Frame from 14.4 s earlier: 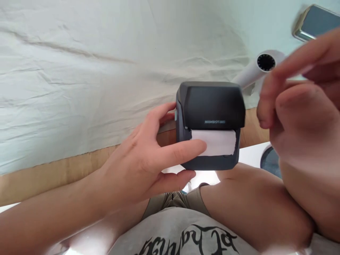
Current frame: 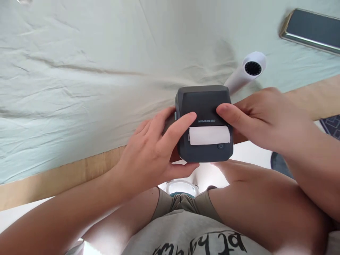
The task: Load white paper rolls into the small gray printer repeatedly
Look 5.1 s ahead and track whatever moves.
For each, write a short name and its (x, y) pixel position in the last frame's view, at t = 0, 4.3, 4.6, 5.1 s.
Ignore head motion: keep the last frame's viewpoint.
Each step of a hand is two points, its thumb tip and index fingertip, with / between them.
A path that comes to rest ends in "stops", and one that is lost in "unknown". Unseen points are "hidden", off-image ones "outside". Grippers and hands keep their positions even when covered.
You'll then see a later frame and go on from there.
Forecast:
white paper roll with wide black core: (244, 74) (221, 86) (205, 104) (208, 119)
left hand: (193, 152)/(194, 111) (192, 155)/(186, 98) (194, 156)/(189, 98) (191, 154)/(204, 135)
right hand: (205, 101)/(237, 135) (209, 107)/(221, 85) (215, 98)/(213, 105) (255, 84)/(226, 81)

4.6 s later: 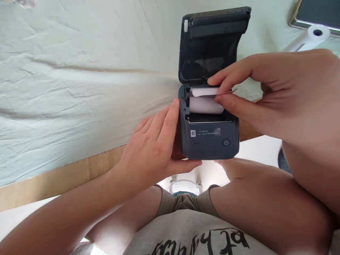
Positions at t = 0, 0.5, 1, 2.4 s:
white paper roll with wide black core: (207, 100) (211, 115) (213, 131) (252, 65)
left hand: (197, 154)/(190, 94) (194, 152)/(207, 133) (192, 151)/(204, 136) (198, 152)/(186, 106)
right hand: (217, 93)/(215, 100) (260, 74)/(229, 74) unknown

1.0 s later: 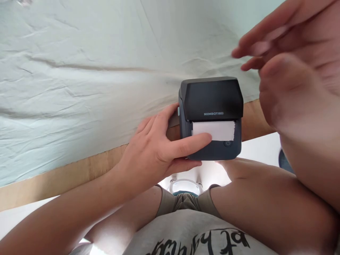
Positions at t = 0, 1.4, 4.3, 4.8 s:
white paper roll with wide black core: (214, 130) (254, 63) stops
left hand: (193, 151)/(206, 135) (199, 152)/(187, 106) (198, 156)/(185, 104) (197, 154)/(185, 104)

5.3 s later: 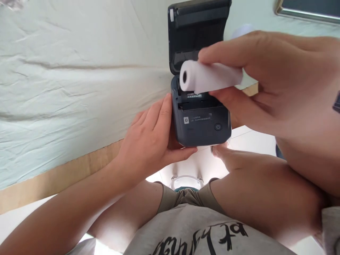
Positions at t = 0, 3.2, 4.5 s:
small gray label printer: (201, 108) (203, 104) (204, 102)
white paper roll with narrow core: (211, 76) (208, 115) (208, 115)
right hand: (201, 87)/(203, 84) (217, 92)/(233, 99) (199, 102)/(238, 92)

